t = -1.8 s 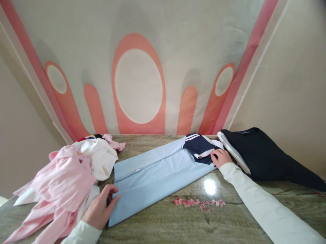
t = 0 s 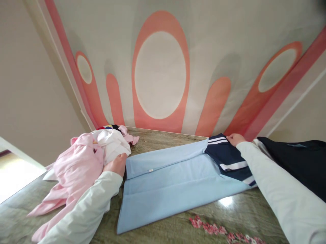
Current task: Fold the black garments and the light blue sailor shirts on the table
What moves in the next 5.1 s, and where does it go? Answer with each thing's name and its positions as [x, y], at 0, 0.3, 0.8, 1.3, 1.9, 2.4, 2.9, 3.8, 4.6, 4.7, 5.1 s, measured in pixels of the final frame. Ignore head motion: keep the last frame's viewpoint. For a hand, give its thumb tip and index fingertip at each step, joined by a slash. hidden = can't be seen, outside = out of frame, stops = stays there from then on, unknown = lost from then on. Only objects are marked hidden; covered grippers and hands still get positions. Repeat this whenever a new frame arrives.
light blue sailor shirt: [183, 180] [183, 180] [180, 181] [180, 181] [178, 179] [183, 182] [199, 189] [200, 184] [198, 180] stops
left hand: [122, 162]/[126, 159] [126, 162]/[133, 157] [135, 171]/[142, 169] [140, 176]/[147, 168] [148, 178]/[153, 167] [153, 194]/[153, 184] [175, 205]/[179, 183] [209, 167]/[213, 153] [189, 135]/[191, 134] [186, 134]/[187, 133] [182, 133]/[184, 131]
right hand: [226, 137]/[228, 140] [225, 138]/[227, 138] [213, 156]/[210, 148] [213, 160]/[208, 155] [217, 158]/[213, 154] [213, 157]/[212, 148] [208, 154]/[203, 144] [225, 150]/[224, 145] [235, 153]/[229, 146] [237, 153]/[232, 145] [208, 134]/[207, 132]

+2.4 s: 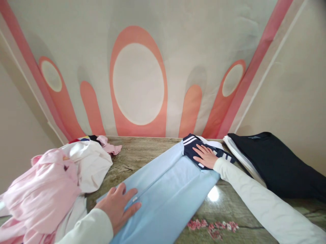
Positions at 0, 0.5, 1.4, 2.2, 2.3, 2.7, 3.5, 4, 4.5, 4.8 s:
light blue sailor shirt: [168, 186] [183, 190] [185, 185] [184, 182] stops
left hand: [137, 205]/[137, 195] [160, 211]/[164, 188] [191, 168]/[193, 154] [172, 139]/[173, 138] [169, 139]/[170, 137] [165, 138]/[167, 136] [163, 137]/[166, 133] [177, 138]/[176, 135] [180, 147]/[179, 145] [179, 150]/[176, 144]
right hand: [194, 158]/[193, 149] [190, 155]/[186, 146] [204, 149]/[204, 145] [213, 151]/[208, 145] [214, 150]/[210, 144] [188, 136]/[187, 135] [182, 148]/[181, 142] [187, 149]/[189, 145] [198, 145]/[200, 139] [201, 146]/[199, 141]

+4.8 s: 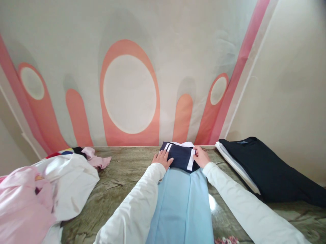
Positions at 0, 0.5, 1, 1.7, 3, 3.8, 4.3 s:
light blue sailor shirt: [181, 193] [182, 194] [181, 202] [181, 212] [187, 231] stops
left hand: [173, 159]/[170, 153] [173, 159]/[168, 152] [173, 157]/[169, 152] [163, 156]/[157, 151] [189, 203]/[195, 193] [189, 204]/[194, 195] [189, 192]/[191, 182]
right hand: [195, 154]/[193, 149] [185, 159]/[187, 151] [187, 166]/[184, 161] [206, 186]/[199, 175] outside outside unknown

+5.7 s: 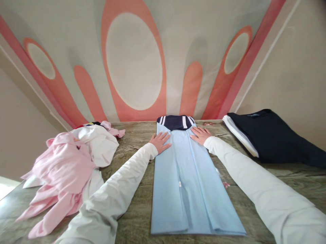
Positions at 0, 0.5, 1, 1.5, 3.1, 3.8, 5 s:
left hand: [171, 144]/[171, 135] [174, 160]/[174, 148] [181, 192]/[184, 172] [163, 224]/[160, 201] [157, 205]/[156, 202] [168, 180]/[169, 161] [159, 125]/[156, 121]
right hand: [191, 136]/[191, 129] [194, 151]/[192, 142] [205, 194]/[198, 172] [225, 222]/[221, 206] [224, 205]/[220, 203] [206, 168]/[202, 163] [186, 130]/[185, 125]

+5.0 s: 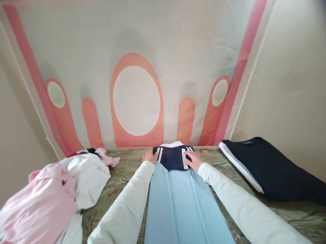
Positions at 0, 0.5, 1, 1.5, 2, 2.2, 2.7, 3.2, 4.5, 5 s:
left hand: [158, 153]/[155, 148] [155, 147]/[151, 144] [156, 146]/[154, 147] [155, 143]/[154, 142] [157, 145]/[158, 143] [169, 149]/[169, 149] [166, 154]/[160, 149] [164, 178]/[164, 165] outside outside
right hand: [185, 158]/[184, 153] [191, 146]/[196, 143] [190, 146]/[191, 145] [193, 145]/[195, 142] [193, 145]/[193, 142] [185, 146]/[183, 142] [186, 149]/[188, 145] [188, 159]/[185, 151] outside outside

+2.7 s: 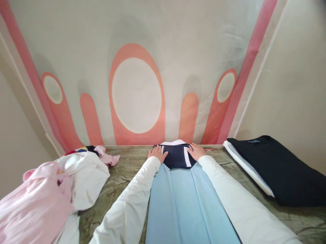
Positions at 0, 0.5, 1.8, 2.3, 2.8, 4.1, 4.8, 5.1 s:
light blue sailor shirt: [182, 192] [182, 192] [182, 192] [184, 202] [186, 206] [184, 176] [184, 160] [190, 155]
left hand: [167, 152]/[161, 147] [166, 178]/[165, 165] outside outside unknown
right hand: [188, 148]/[190, 144] [191, 158]/[188, 150] outside outside outside [197, 159]/[197, 152] [198, 145]/[197, 140] [224, 155]/[222, 150]

